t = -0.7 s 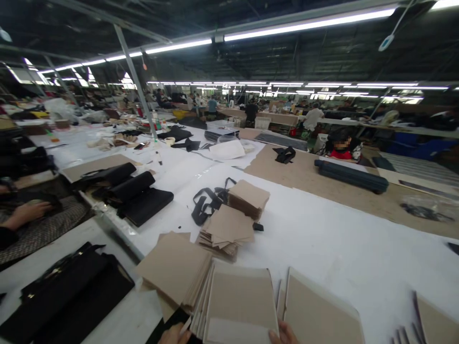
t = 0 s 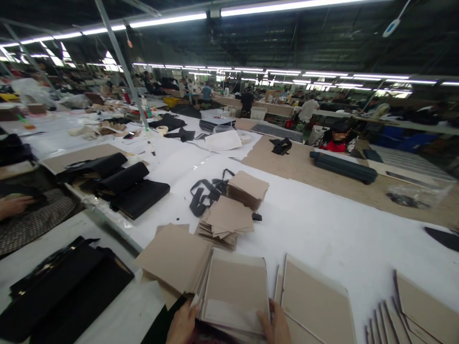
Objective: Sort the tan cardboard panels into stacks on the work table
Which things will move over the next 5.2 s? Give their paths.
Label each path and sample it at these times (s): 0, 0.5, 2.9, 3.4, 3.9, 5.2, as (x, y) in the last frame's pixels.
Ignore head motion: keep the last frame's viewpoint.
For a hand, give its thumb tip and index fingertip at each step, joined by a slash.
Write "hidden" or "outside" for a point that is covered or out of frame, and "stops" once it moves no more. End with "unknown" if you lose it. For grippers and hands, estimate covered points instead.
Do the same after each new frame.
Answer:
tan cardboard panel: (235, 290) (234, 292) (233, 293) (233, 292) (242, 276) (242, 276)
bunch of translucent white strips: hidden hidden hidden (188, 306) (262, 291) (284, 286)
right hand: (262, 309)/(267, 300) (258, 313)/(264, 302) (262, 340)/(254, 335) (260, 339)/(257, 327) (268, 305)/(270, 290) (416, 343)/(400, 338)

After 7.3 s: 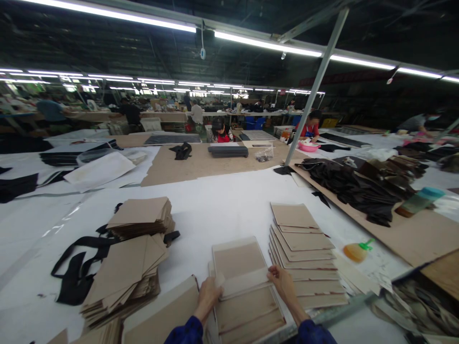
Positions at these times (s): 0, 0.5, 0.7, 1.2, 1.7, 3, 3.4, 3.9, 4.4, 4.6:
tan cardboard panel: (240, 266) (240, 266) (240, 266) (240, 266) (241, 267) (196, 303) outside outside (160, 342) (162, 339)
bunch of translucent white strips: (219, 280) (221, 279) (221, 279) (221, 280) (220, 277) outside outside outside outside outside
translucent white strip: (245, 280) (246, 282) (245, 281) (245, 283) (246, 283) (199, 332) outside outside stops
left hand: (222, 285)/(218, 284) (217, 288)/(217, 284) (217, 289)/(217, 284) (217, 289)/(217, 284) (218, 291)/(218, 276) outside outside outside outside outside
right hand: (270, 273)/(269, 271) (271, 275)/(269, 272) (272, 277)/(270, 273) (272, 278)/(270, 273) (269, 270)/(271, 272) (225, 298)/(225, 296) (195, 335)/(199, 331) (198, 337)/(197, 331) (200, 334)/(200, 328) (204, 334)/(202, 325)

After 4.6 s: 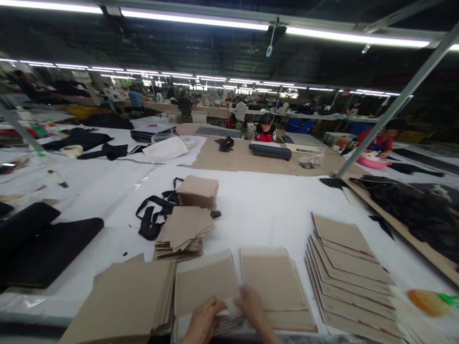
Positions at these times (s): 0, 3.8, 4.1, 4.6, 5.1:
tan cardboard panel: (207, 288) hidden (229, 272) stops
bunch of translucent white strips: (222, 310) hidden (246, 259) (257, 277) (258, 284)
translucent white strip: hidden (271, 254) (274, 263) (279, 294) (278, 299)
right hand: (239, 300)/(236, 293) (294, 262)/(297, 273) (303, 269)/(306, 276) (308, 292)/(307, 299) (308, 297)/(305, 301)

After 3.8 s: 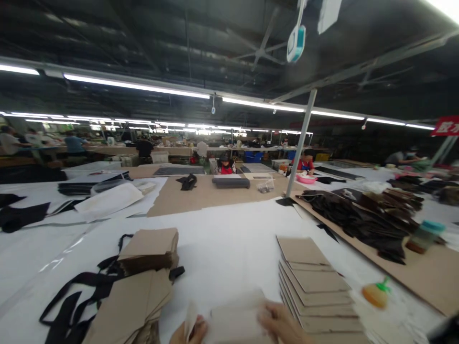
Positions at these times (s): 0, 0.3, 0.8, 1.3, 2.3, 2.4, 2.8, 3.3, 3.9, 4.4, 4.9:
bunch of translucent white strips: hidden (212, 330) outside outside stops
translucent white strip: (237, 310) (245, 319) outside outside stops
right hand: (259, 310)/(266, 324) (273, 314)/(279, 322) (287, 342)/outside outside outside outside outside outside outside/(284, 342) outside/(284, 341) outside/(284, 341)

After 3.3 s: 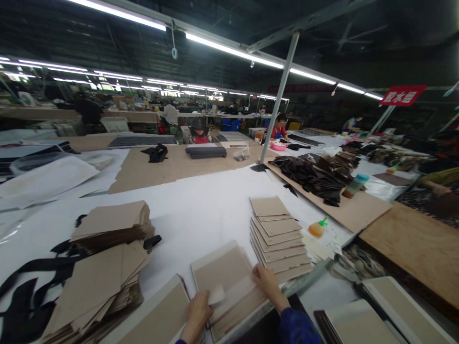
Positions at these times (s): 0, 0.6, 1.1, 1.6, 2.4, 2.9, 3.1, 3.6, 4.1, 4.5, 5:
right hand: (255, 277)/(254, 274) (254, 277)/(251, 271) (254, 278)/(251, 270) (250, 275)/(252, 270) (250, 274)/(252, 270) (249, 272)/(251, 270) (249, 271)/(251, 269) (249, 270)/(251, 269) (249, 270)/(251, 268) (250, 270)/(251, 268) (248, 263)/(251, 270)

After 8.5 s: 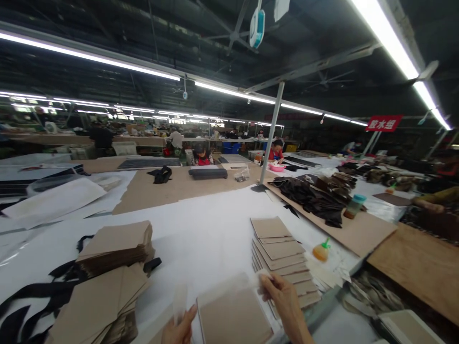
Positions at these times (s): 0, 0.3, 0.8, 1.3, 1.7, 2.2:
translucent white strip: (231, 286) (234, 299) (244, 326) (244, 340) (242, 341) (242, 343)
left hand: (197, 305)/(190, 326) (233, 319)/(236, 314) (222, 338)/(219, 342) outside outside outside
right hand: (261, 274)/(259, 281) (245, 286)/(245, 294) (265, 306)/(269, 317) (269, 321)/(269, 326) (267, 323)/(267, 327) (266, 325)/(266, 328)

